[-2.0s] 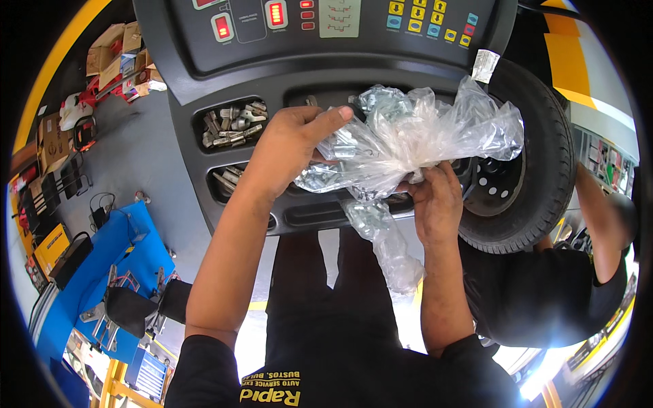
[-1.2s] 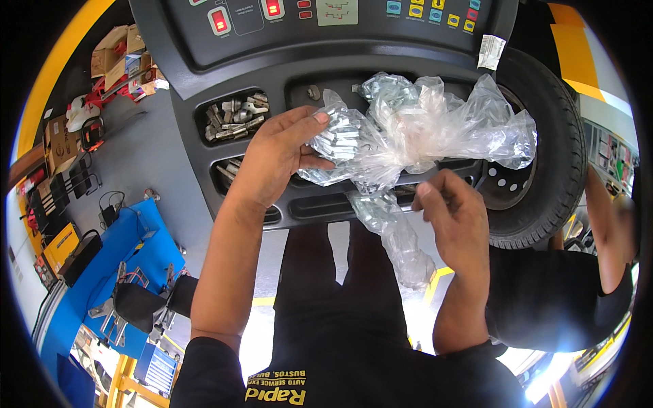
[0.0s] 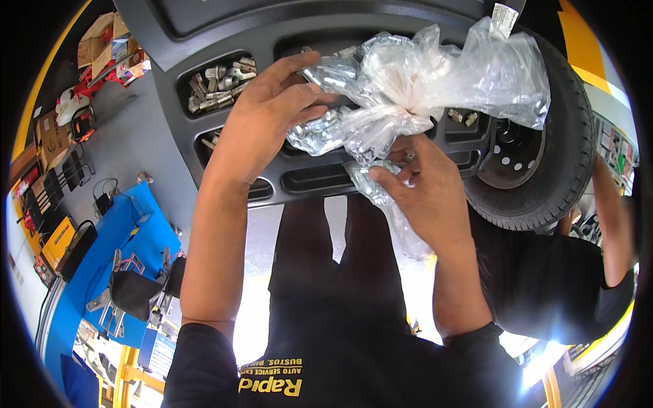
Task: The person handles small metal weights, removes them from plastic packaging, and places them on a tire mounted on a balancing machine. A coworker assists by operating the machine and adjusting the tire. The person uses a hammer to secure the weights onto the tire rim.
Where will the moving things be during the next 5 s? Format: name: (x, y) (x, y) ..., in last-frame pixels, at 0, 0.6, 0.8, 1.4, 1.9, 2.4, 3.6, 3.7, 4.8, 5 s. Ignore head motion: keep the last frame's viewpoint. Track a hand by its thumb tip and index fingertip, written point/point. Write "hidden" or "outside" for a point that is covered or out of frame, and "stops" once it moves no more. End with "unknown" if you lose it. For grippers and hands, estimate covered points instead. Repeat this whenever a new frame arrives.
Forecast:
knotted bundle of clear plastic bags of wheel weights: (383, 94) (356, 81) (364, 82) (359, 85) (368, 76) (383, 59) (374, 94) (378, 95) (355, 81) (355, 81)
long clear plastic bag of wheel weights: hidden hidden hidden hidden hidden (414, 134) (500, 171) (511, 167) (336, 217) (329, 218)
left hand: (314, 86)/(314, 62) (338, 121)/(329, 103) (340, 101)/(327, 87) (336, 97)/(325, 82) (353, 89)/(339, 80) (389, 114)/(419, 92) (343, 98)/(368, 69) (346, 104)/(375, 68) (312, 217)/(293, 168) (331, 225)/(312, 170)
right hand: (379, 174)/(398, 152) (380, 154)/(397, 126) (379, 151)/(396, 122) (389, 145)/(399, 126) (367, 128)/(380, 109) (427, 117)/(409, 111) (505, 223)/(492, 225) (506, 224)/(492, 223) (353, 201)/(348, 184) (349, 224)/(357, 209)

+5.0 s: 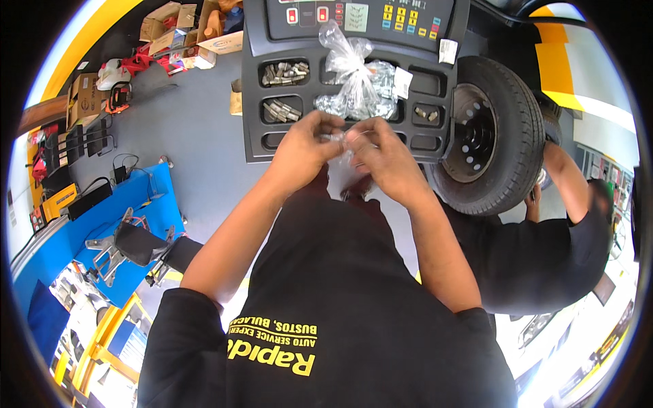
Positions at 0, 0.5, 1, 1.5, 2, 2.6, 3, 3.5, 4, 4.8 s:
long clear plastic bag of wheel weights: (342, 143) (344, 133) (335, 138) (337, 143) (338, 142) (339, 135) (339, 135) (341, 134) (338, 139) (326, 135)
left hand: (343, 144)/(335, 120) (344, 132)/(343, 119) (353, 139)/(365, 119) (327, 147)/(323, 132) (331, 142)/(330, 137) (332, 143)/(330, 138) (330, 142)/(332, 134) (333, 147)/(331, 137) (335, 150)/(330, 140) (320, 143)/(316, 139)
right hand: (354, 140)/(357, 142) (351, 138)/(360, 124) (354, 148)/(348, 140) (360, 140)/(357, 138) (362, 141)/(363, 140) (363, 138)/(367, 136) (355, 135)/(360, 133) (356, 138)/(351, 131) (348, 145)/(353, 142) (324, 143)/(327, 136)

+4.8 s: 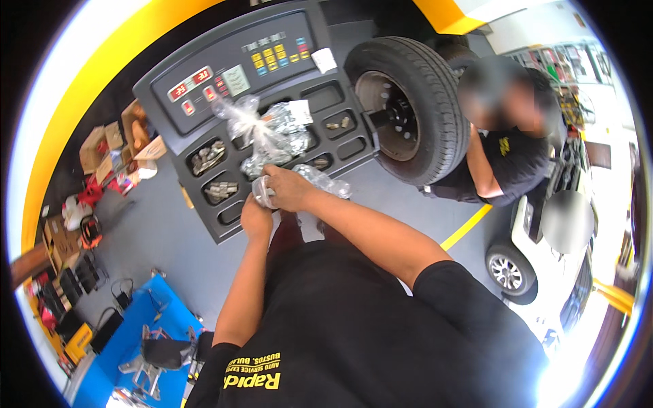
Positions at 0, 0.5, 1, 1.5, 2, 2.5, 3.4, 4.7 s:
long clear plastic bag of wheel weights: (263, 191) (261, 175) stops
small silver clip-on wheel weight: hidden (328, 153) (380, 170) (405, 177) (382, 166) (407, 144) hidden hidden
left hand: (267, 199)/(263, 197) (270, 208)/(261, 194) (360, 189)/(356, 186) (408, 180)/(400, 180) (381, 158)/(381, 161) (409, 124)/(402, 135) (410, 145)/(388, 149) (406, 144)/(386, 142)
right hand: (267, 197)/(268, 190) (327, 162)/(321, 155) (387, 180)/(385, 171) (419, 187)/(415, 175) (437, 198)/(433, 186) (442, 209)/(436, 203) (441, 222)/(434, 219) (433, 230)/(427, 226)

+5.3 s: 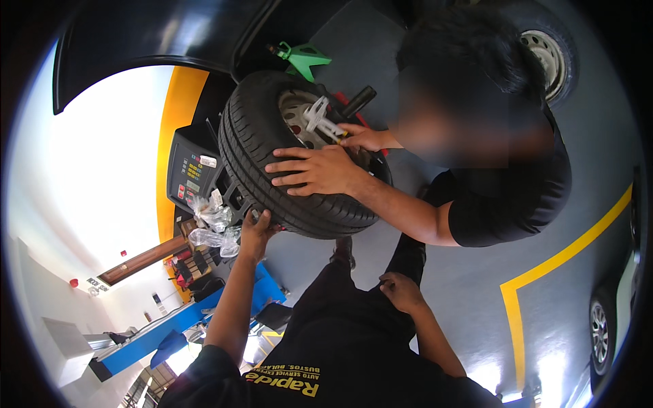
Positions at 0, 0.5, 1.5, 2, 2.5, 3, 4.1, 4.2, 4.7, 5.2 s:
small silver clip-on wheel weight: hidden (268, 209) (291, 224) (284, 181) (291, 171) (303, 171) (286, 158) (287, 157) (288, 152) (288, 149)
black tire on a steel rim: (304, 153) (304, 153) (304, 153) (298, 142) (294, 147) (293, 146) (301, 139) stops
left hand: (266, 208)/(266, 203) (279, 202)/(278, 202) (289, 230)/(298, 220) (280, 186)/(292, 179) (287, 174)/(297, 169) (298, 176)/(312, 169) (281, 161)/(293, 154) (281, 161)/(294, 152) (281, 156)/(291, 143) (284, 155)/(291, 142)
right hand: (382, 288)/(383, 280) (387, 280)/(388, 270) (305, 241)/(310, 230) (248, 141)/(240, 118) (249, 159)/(241, 130) (247, 153)/(239, 128) (260, 164)/(255, 134) (253, 154)/(249, 126) (267, 157)/(268, 126) (261, 159)/(258, 130)

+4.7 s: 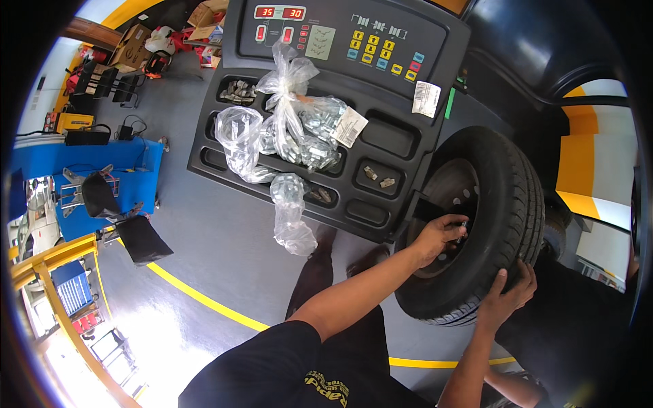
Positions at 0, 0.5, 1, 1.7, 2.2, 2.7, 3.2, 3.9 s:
small silver clip-on wheel weight: (463, 225) (464, 221) (466, 224) (466, 227) (462, 236) (468, 227) (468, 228) (469, 213)
right hand: (504, 267)/(525, 258) (503, 263)/(524, 252) (519, 263)/(532, 257) (522, 264)/(538, 256) (517, 274)/(532, 267) (520, 268)/(536, 256) (503, 270)/(520, 253) (499, 273)/(517, 255)

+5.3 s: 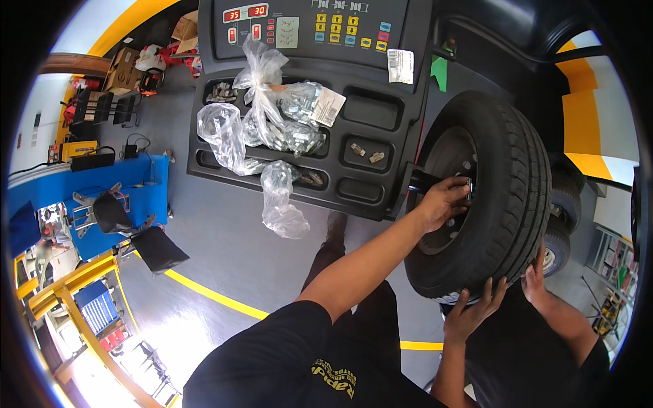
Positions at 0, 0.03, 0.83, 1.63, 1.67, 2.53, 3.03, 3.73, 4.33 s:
small silver clip-on wheel weight: (469, 186) (469, 186) (471, 189) (476, 192) (475, 192) (479, 193) stops
black tire on a steel rim: (477, 197) (477, 197) (483, 198) (487, 202) (487, 203) (492, 200) stops
left hand: (467, 185)/(468, 180) (467, 186)/(468, 181) (468, 190)/(470, 181) (471, 193)/(475, 186) (471, 193)/(475, 186) (477, 194)/(479, 194) stops
right hand: (468, 289)/(492, 276) (467, 290)/(491, 278) (458, 293)/(483, 285) (460, 298)/(485, 289) (460, 299)/(485, 289) (514, 303)/(525, 293) (520, 319)/(522, 315) (533, 350)/(545, 341) (525, 364)/(532, 360)

